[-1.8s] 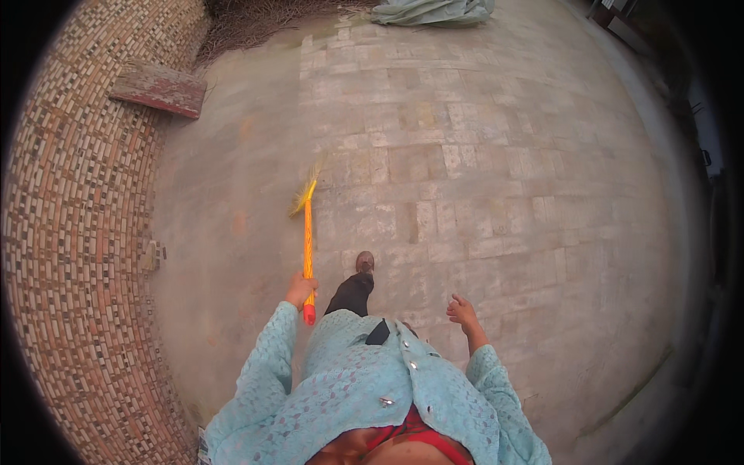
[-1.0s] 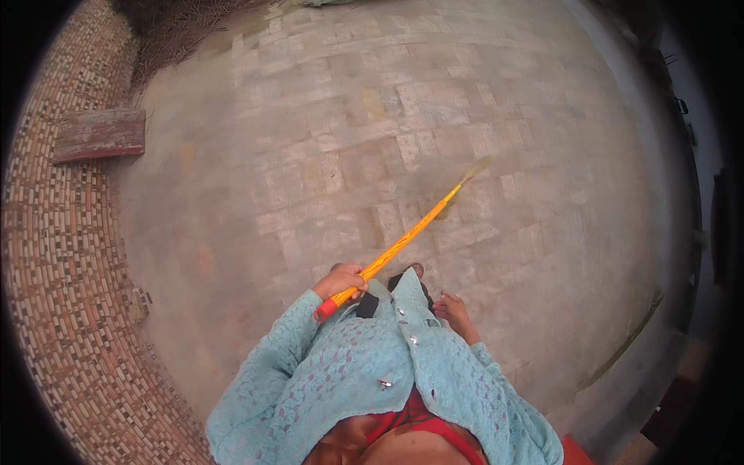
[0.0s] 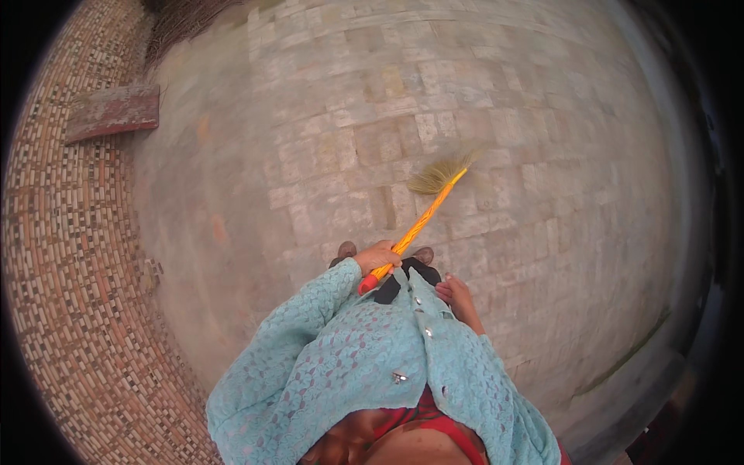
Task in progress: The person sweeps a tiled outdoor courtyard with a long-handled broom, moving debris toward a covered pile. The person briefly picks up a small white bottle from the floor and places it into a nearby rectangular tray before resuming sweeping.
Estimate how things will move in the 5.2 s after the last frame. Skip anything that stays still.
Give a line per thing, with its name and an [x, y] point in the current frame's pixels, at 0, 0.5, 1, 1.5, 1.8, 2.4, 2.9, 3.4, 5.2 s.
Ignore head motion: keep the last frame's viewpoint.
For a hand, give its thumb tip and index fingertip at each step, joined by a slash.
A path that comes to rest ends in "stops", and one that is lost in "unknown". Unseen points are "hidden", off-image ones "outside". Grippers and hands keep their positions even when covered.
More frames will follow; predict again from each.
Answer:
yellow-orange handled broom: [425, 217] [441, 206] [357, 223] [493, 226] [509, 212] [465, 174] [544, 154] [519, 126] [536, 307]
left hand: [399, 262]/[399, 257] [415, 266]/[417, 253] [369, 263]/[369, 260] [439, 248]/[437, 252] [380, 239]/[375, 234] [357, 238]/[354, 238] [399, 165]/[397, 165] [391, 190]/[386, 190] [518, 124]/[516, 124]
right hand: [450, 276]/[445, 276] [413, 226]/[414, 217] [346, 246]/[345, 249] [469, 241]/[471, 240] [494, 255]/[494, 243] [472, 203]/[469, 204] [536, 189]/[536, 179] [521, 145]/[518, 145] [524, 297]/[521, 299]

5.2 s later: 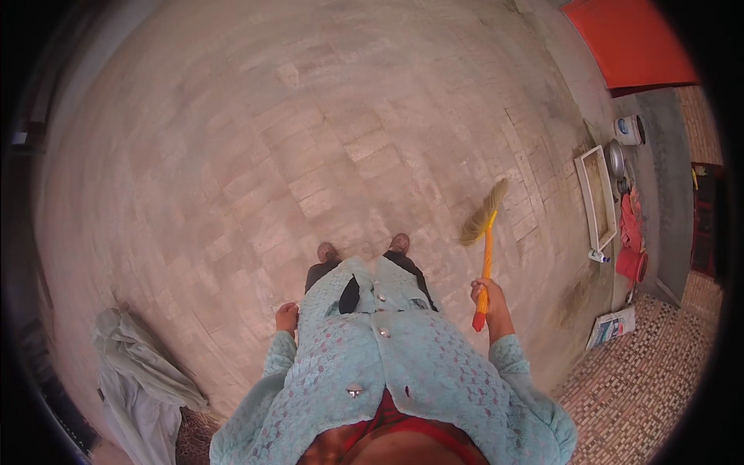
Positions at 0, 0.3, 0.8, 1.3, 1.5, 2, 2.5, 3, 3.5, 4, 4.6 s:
yellow-orange handled broom: [487, 249] [423, 218] [439, 197] [508, 260] [478, 229] [440, 190] [522, 265] [481, 211] [442, 114] [544, 153] [513, 54]
left hand: [295, 305]/[293, 300] [294, 307]/[294, 303] [287, 292]/[287, 289] [298, 283]/[297, 277] [283, 300]/[282, 296] [291, 289]/[291, 285] [297, 275]/[295, 270] [291, 297]/[288, 292] [310, 234]/[310, 232] [325, 165]/[324, 165] [387, 111]/[381, 110]
right hand: [479, 280]/[480, 279] [409, 241]/[409, 241] [450, 248]/[447, 234] [491, 274]/[493, 272] [458, 249]/[464, 244] [445, 234]/[443, 215] [500, 294]/[506, 285] [462, 237]/[468, 227] [464, 182]/[465, 162] [539, 178]/[540, 176] [529, 82]/[522, 75]

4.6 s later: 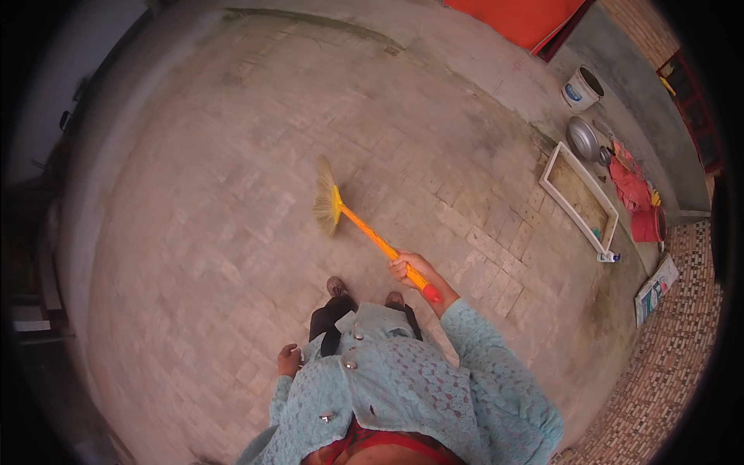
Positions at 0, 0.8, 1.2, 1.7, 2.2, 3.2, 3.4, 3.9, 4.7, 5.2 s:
yellow-orange handled broom: [369, 231] [484, 199] [400, 178] [390, 144] [415, 171] [432, 140] [380, 141] [371, 81] [337, 60] [338, 13]
left hand: [298, 349]/[296, 344] [314, 138]/[342, 128] [511, 53]/[589, 37] [583, 107]/[632, 117] [566, 124]/[595, 140] [303, 269]/[301, 268] [307, 276]/[306, 276] [308, 207]/[308, 207] [297, 169]/[296, 170] [287, 139]/[288, 141]
right hand: [397, 260]/[390, 248] [480, 228]/[485, 223] [411, 209]/[411, 199] [433, 204]/[431, 183] [431, 207]/[433, 196] [439, 167]/[438, 158] [394, 168]/[392, 160] [410, 103]/[404, 97] [363, 66]/[359, 67] [351, 17]/[352, 17]

